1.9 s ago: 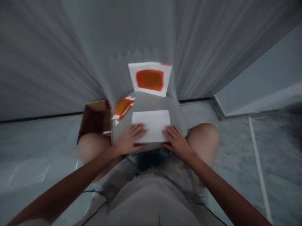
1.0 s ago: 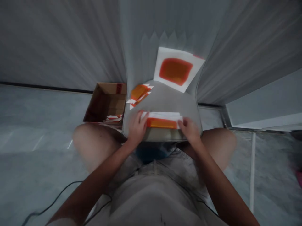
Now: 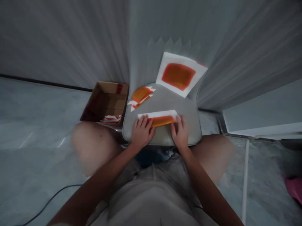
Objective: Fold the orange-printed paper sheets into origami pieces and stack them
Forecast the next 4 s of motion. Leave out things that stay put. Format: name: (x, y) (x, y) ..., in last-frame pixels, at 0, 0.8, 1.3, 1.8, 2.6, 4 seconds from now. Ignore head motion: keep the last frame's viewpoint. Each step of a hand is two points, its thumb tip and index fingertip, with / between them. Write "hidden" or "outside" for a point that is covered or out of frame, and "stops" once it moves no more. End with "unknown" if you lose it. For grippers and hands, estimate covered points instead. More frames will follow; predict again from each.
right hand: (171, 125)/(176, 115) (168, 126)/(169, 117) stops

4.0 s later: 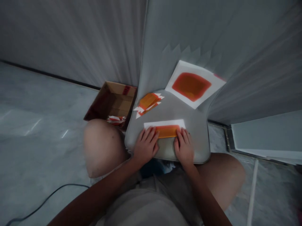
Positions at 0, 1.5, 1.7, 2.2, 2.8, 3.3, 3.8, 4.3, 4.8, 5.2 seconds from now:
white paper sheet with orange print: (165, 129) (164, 129) (164, 129) (166, 129) (173, 139) (194, 135) (178, 136) (168, 141) (170, 130) (171, 131)
left hand: (156, 143)/(160, 131) (156, 142)/(160, 132) (156, 143)/(160, 132) (155, 138)/(150, 125) (151, 147)/(155, 143) (160, 128)/(157, 120) (166, 134)/(166, 131) (152, 141)/(160, 141) (156, 130)/(161, 122) (162, 139)/(166, 130)
right hand: (176, 139)/(176, 129) (176, 138)/(176, 129) (176, 138)/(176, 129) (177, 138)/(185, 127) (192, 143)/(191, 142) (209, 153)/(205, 145) (196, 150)/(193, 139) (185, 149)/(180, 143) (183, 137)/(187, 130) (175, 142)/(175, 132)

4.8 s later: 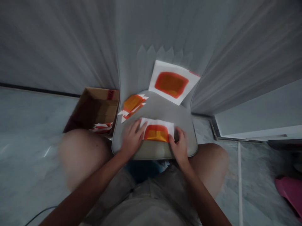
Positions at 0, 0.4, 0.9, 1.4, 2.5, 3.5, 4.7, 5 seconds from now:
white paper sheet with orange print: (157, 131) (158, 131) (159, 132) (159, 131) (159, 133) (160, 133) (157, 148) (157, 144)
left hand: (143, 132)/(147, 123) (150, 141)/(153, 131) (151, 141)/(156, 134) (151, 140)/(154, 133) (149, 142)/(152, 129) (150, 156)/(150, 142) (145, 160)/(150, 156) (146, 155)/(149, 152)
right hand: (171, 134)/(173, 128) (164, 141)/(163, 131) (163, 141)/(163, 132) (164, 141)/(164, 132) (153, 150)/(159, 133) (169, 152)/(172, 139) (173, 161)/(168, 155) (174, 152)/(171, 147)

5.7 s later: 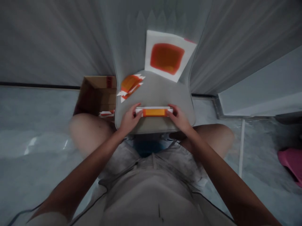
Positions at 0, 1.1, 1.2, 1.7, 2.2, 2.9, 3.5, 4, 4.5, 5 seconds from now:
left hand: (142, 111)/(141, 104) (126, 107)/(134, 101) (141, 114)/(144, 108) (148, 122)/(151, 112) (148, 122)/(151, 113) (147, 122)/(151, 112) (147, 125)/(145, 110) (146, 125)/(145, 110) (152, 125)/(153, 110) (148, 124)/(149, 112)
right hand: (167, 110)/(167, 105) (156, 116)/(156, 108) (156, 117)/(155, 107) (155, 116)/(155, 108) (156, 116)/(156, 108) (156, 116)/(156, 107) (161, 121)/(166, 107) (149, 126)/(152, 113) (164, 124)/(166, 114) (164, 123)/(167, 113)

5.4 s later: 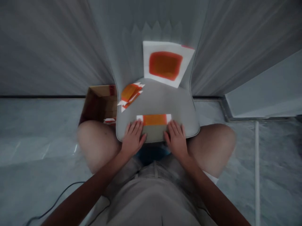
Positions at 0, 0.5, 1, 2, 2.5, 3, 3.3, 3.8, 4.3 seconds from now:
left hand: (146, 134)/(144, 121) (145, 134)/(143, 121) (145, 132)/(140, 119) (145, 124)/(145, 122) (146, 133)/(150, 129) (145, 129)/(149, 124) (148, 132)/(156, 128) (149, 137)/(156, 127) (152, 137)/(156, 126)
right hand: (167, 131)/(167, 123) (155, 120)/(156, 115) (158, 118)/(157, 114) (158, 121)/(153, 116) (168, 134)/(164, 129) (168, 126)/(165, 125) (165, 121)/(162, 120) (161, 132)/(158, 121) (159, 132)/(159, 120)

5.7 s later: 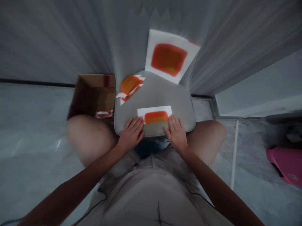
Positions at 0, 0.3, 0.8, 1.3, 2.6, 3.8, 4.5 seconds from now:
white paper sheet with orange print: (155, 115) (157, 114) (157, 114) (155, 114) (163, 117) (152, 119) (149, 119)
left hand: (143, 132)/(146, 119) (165, 136)/(170, 122) (146, 136)/(147, 122) (146, 130)/(147, 125) (155, 121)/(154, 118) (159, 124)/(155, 105) (153, 115)/(154, 106)
right hand: (166, 129)/(169, 116) (166, 128)/(168, 117) (165, 128)/(170, 116) (169, 122)/(171, 112) (166, 107)/(160, 116) (163, 110)/(155, 110) (158, 115)/(155, 109)

